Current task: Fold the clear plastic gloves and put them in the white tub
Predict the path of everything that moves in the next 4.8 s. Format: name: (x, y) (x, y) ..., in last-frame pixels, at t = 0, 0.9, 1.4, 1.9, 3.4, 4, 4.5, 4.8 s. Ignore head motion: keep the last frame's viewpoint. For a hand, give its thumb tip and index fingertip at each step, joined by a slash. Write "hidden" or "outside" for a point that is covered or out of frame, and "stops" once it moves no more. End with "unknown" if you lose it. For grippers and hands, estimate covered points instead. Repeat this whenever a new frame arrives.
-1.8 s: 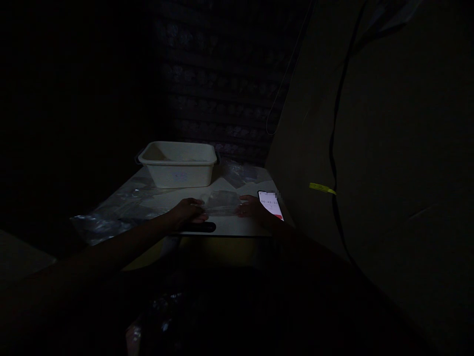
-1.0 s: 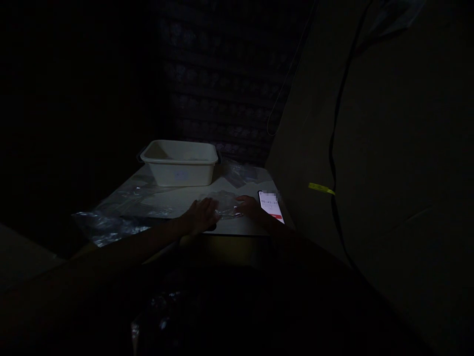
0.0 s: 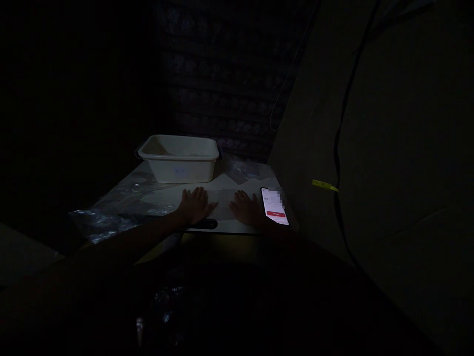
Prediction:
clear plastic glove: (221, 204) (226, 203) (226, 196) (214, 200) (218, 204) (214, 208) (210, 209) (214, 208)
left hand: (214, 206)/(210, 193) (223, 224)/(221, 225) (219, 184)/(222, 188) (203, 186)/(209, 196) unknown
right hand: (229, 204)/(232, 194) (240, 193)/(240, 185) (254, 175)/(240, 180) (236, 194)/(231, 195) (238, 201)/(234, 199) (222, 203)/(219, 192) (205, 214)/(210, 201) (217, 214)/(224, 200)

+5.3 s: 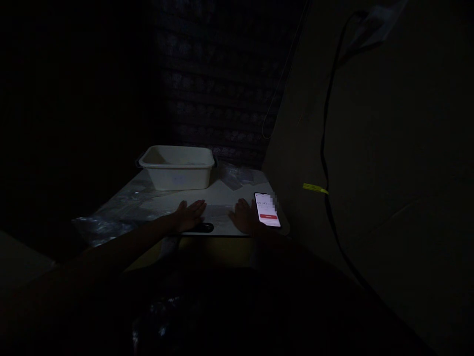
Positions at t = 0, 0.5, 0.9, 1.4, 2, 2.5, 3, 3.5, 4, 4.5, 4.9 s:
clear plastic glove: (217, 214) (218, 211) (208, 208) (215, 192) (218, 201) (218, 208) (215, 211) (222, 207) (220, 208) (219, 208) (216, 209)
left hand: (202, 218)/(207, 206) (208, 210)/(210, 203) (210, 205)/(207, 207) (212, 191)/(210, 193) (206, 199)/(211, 197) (220, 224)/(215, 201) (223, 231)/(218, 207) (214, 210)/(216, 203) (213, 212)/(213, 205) (216, 207)/(215, 204) (214, 203)/(213, 203)
right hand: (228, 213)/(233, 207) (226, 204)/(226, 204) (219, 190)/(216, 185) (218, 195)/(219, 194) (226, 196)/(222, 193) (222, 205)/(218, 196) (213, 218)/(213, 206) (228, 200)/(229, 194) (226, 204)/(222, 205) (227, 204)/(221, 203) (221, 198)/(222, 197)

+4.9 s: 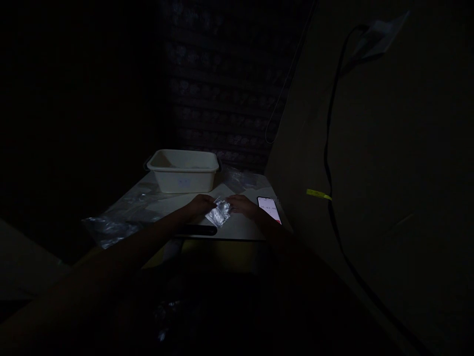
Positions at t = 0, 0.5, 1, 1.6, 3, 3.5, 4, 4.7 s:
clear plastic glove: (220, 213) (210, 187) (214, 181) (202, 178) hidden hidden hidden hidden
clear plastic glove: hidden hidden hidden hidden (235, 178) (228, 213) (225, 213) (229, 199)
left hand: (218, 207)/(217, 206) (202, 185)/(199, 181) (184, 175)/(182, 160) (180, 193)/(179, 191) (202, 191)/(205, 176) (216, 210)/(214, 207) (219, 213)/(219, 212) (215, 187)/(213, 189)
right hand: (225, 201)/(225, 200) (223, 192)/(221, 192) (219, 184)/(221, 188) (208, 175)/(204, 172) (241, 187)/(241, 189) (239, 213)/(238, 213) (234, 208)/(232, 210) (240, 180)/(240, 179)

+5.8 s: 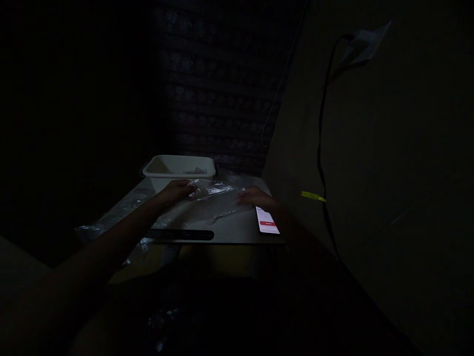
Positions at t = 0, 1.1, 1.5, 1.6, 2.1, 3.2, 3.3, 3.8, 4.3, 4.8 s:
clear plastic glove: (215, 201) (230, 191) (227, 197) (222, 208) (221, 213) (229, 208) (228, 208) (223, 209) stops
left hand: (199, 189)/(197, 191) (211, 178)/(210, 179) (206, 197)/(207, 197) (201, 211)/(204, 210) (204, 218)/(201, 223) (234, 246)/(233, 244) (234, 248)/(234, 246) (224, 234)/(214, 237) (200, 207)/(199, 200) (217, 219)/(217, 209)
right hand: (238, 199)/(238, 199) (250, 173)/(249, 175) (249, 203)/(246, 205) (240, 222)/(238, 223) (247, 221)/(243, 222) (249, 205)/(247, 208) (245, 204)/(244, 206) (238, 206)/(237, 201) (230, 216)/(233, 204) (226, 219)/(229, 207)

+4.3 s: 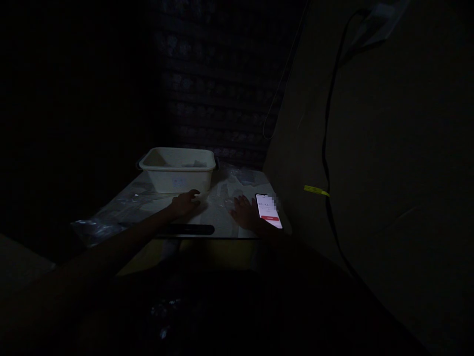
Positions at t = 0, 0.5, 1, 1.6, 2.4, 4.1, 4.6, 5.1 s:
clear plastic glove: (221, 205) (223, 206) (222, 208) (224, 212) (223, 208) (224, 208) (231, 208) (218, 204)
left hand: (199, 202)/(199, 194) (217, 213)/(217, 204) (203, 230)/(210, 207) (211, 227)/(214, 230) (206, 210)/(205, 215) (219, 224)/(222, 213) (224, 215)/(221, 219) (207, 195)/(209, 198)
right hand: (230, 210)/(234, 199) (226, 213)/(229, 202) (235, 212)/(232, 201) (238, 237)/(233, 221) (236, 212)/(235, 214) (235, 210)/(233, 204) (243, 202)/(239, 200) (233, 201)/(232, 200)

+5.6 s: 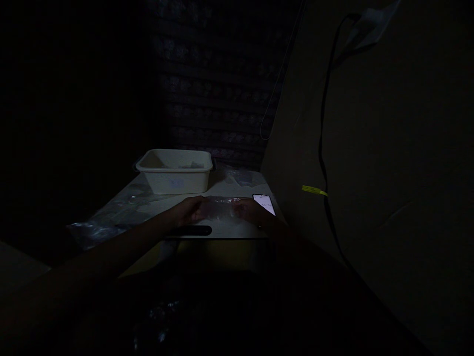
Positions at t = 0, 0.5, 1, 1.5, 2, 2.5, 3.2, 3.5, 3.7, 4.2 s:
clear plastic glove: (220, 208) (219, 204) (218, 215) (212, 217) (218, 218) (221, 215) (210, 218) (209, 202) (212, 201) (213, 206)
left hand: (208, 203)/(211, 203) (204, 207)/(209, 201) (203, 206)/(207, 207) (219, 237)/(215, 211) (219, 237)/(213, 213) (214, 218)/(215, 212) (213, 211)/(211, 213) (205, 197)/(207, 199) (208, 197)/(208, 199) (207, 201)/(209, 201)
right hand: (234, 203)/(232, 203) (235, 205)/(232, 200) (238, 207)/(232, 201) (210, 221)/(211, 208) (220, 223)/(223, 210) (232, 208)/(231, 207) (220, 198)/(217, 196) (221, 193)/(218, 194) (215, 201)/(215, 202) (222, 204)/(220, 199)

